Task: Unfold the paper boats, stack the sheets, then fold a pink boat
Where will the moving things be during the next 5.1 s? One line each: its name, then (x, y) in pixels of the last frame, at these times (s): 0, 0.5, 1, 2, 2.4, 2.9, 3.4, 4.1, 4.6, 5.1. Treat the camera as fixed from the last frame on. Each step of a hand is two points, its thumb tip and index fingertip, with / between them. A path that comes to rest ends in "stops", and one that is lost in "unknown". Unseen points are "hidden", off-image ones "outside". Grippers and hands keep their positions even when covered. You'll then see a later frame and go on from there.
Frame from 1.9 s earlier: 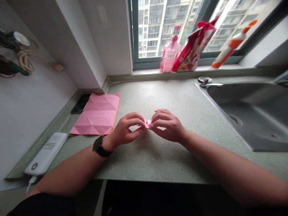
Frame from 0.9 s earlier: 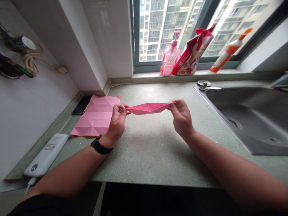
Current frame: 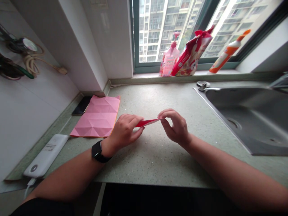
pink paper boat: (146, 122) (145, 125) (142, 129) (145, 135) (145, 132) (145, 134) (145, 133) (144, 133) (144, 130) (143, 131)
left hand: (143, 128)/(145, 121) (143, 123)/(142, 116) (140, 124)/(141, 125) (144, 129)/(147, 120) (148, 136)/(147, 119) (149, 139)/(147, 119) unknown
right hand: (161, 119)/(161, 120) (153, 119)/(153, 111) (147, 131)/(144, 125) (147, 135)/(144, 122) (148, 137)/(146, 125) (154, 139)/(152, 140) (150, 153)/(150, 155) (149, 132)/(144, 128) (147, 133)/(142, 124) (146, 135)/(142, 123)

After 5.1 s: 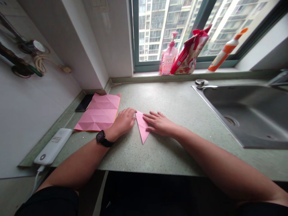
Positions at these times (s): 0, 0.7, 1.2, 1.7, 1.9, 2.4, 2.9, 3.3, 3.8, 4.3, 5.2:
pink paper boat: (142, 126) (143, 124) (146, 119) (144, 118) stops
left hand: (134, 118)/(137, 114) (141, 122)/(145, 118) (140, 122)/(143, 121) (134, 121)/(140, 122) (132, 122)/(138, 124) (137, 122)/(144, 118) (135, 122)/(146, 120) (133, 119)/(138, 121) (136, 122)/(143, 125) (132, 119)/(138, 122) (135, 119)/(142, 119)
right hand: (145, 130)/(141, 119) (145, 123)/(142, 113) (152, 118)/(149, 115) (151, 118)/(150, 120) (152, 119)/(150, 121) (152, 119)/(150, 121) (152, 119)/(150, 121) (151, 119)/(149, 120) (154, 123)/(143, 123) (152, 122)/(147, 122) (150, 123)/(148, 124)

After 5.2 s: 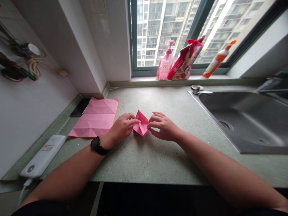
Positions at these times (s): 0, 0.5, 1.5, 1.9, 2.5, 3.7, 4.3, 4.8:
pink paper boat: (141, 124) (142, 123) (141, 124) (174, 94) (187, 97) (188, 100) stops
left hand: (133, 125)/(140, 124) (134, 122)/(138, 121) (133, 121)/(136, 118) (133, 120)/(136, 117) (134, 122)/(137, 119) (115, 112)/(113, 112) (108, 139)/(108, 126) (104, 138)/(105, 131)
right hand: (149, 129)/(147, 130) (152, 124)/(149, 126) (145, 131)/(140, 124) (175, 99)/(174, 96) (186, 100)/(186, 97) (154, 121)/(151, 115) stops

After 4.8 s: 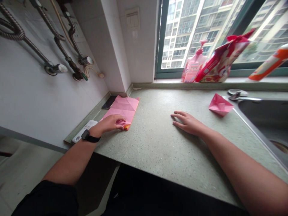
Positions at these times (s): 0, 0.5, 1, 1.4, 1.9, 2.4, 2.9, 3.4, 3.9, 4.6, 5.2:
creased pink paper sheet: (122, 111) (123, 108) (143, 104) (162, 117) (161, 118) (160, 117) (160, 119) (159, 119) (160, 120) (160, 120) (161, 118)
left hand: (125, 128)/(126, 124) (123, 118)/(122, 120) (151, 113)/(151, 114) (180, 138)/(179, 139) (168, 156)/(180, 148) (168, 160)/(182, 149) (168, 163)/(182, 149) (167, 163)/(182, 150) (167, 163)/(182, 149) (167, 163)/(182, 149) (162, 149)/(169, 133)
right hand: (173, 123)/(170, 117) (172, 123)/(169, 117) (177, 115)/(174, 109) (176, 116)/(173, 111) (172, 125)/(168, 119) (155, 123)/(149, 119) (148, 112)/(145, 105) (162, 109)/(159, 102) (143, 120)/(140, 110) (150, 120)/(147, 111) (166, 111)/(169, 105)

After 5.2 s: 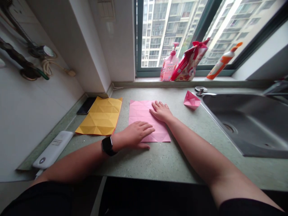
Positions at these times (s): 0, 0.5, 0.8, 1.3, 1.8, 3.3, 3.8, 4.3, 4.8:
creased pink paper sheet: (146, 118) (148, 119) (148, 120) (148, 122) (144, 123) stops
left hand: (150, 149)/(156, 132) (131, 144)/(134, 136) (131, 136)/(132, 136) (130, 127)/(129, 128) (126, 112)/(123, 114) (143, 132)/(144, 120) (145, 135)/(144, 120) (137, 135)/(136, 120) (128, 136)/(131, 119)
right hand: (150, 110)/(152, 103) (153, 111)/(151, 106) (153, 111)/(151, 107) (152, 121)/(150, 113) (170, 112)/(160, 118) (144, 133)/(142, 119) (146, 136)/(143, 118) (153, 134)/(150, 117) (162, 135)/(156, 117)

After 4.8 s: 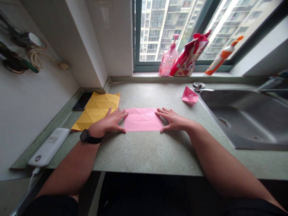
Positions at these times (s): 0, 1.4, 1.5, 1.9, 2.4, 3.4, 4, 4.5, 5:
creased pink paper sheet: (143, 119) (146, 121) (146, 121) (146, 121) (150, 114) (154, 122) stops
left hand: (126, 132)/(129, 115) (140, 132)/(143, 128) (140, 133)/(143, 129) (141, 137)/(144, 126) (136, 120)/(136, 121) (137, 120)/(136, 115) (145, 141)/(149, 125) (142, 133)/(147, 128) (149, 141)/(150, 139)
right hand: (160, 131)/(154, 113) (158, 115)/(156, 108) (158, 116)/(157, 111) (159, 115)/(156, 111) (171, 101)/(162, 105) (161, 111)/(160, 106) (160, 116)/(159, 108) (160, 118)/(156, 119) (159, 117)/(156, 119)

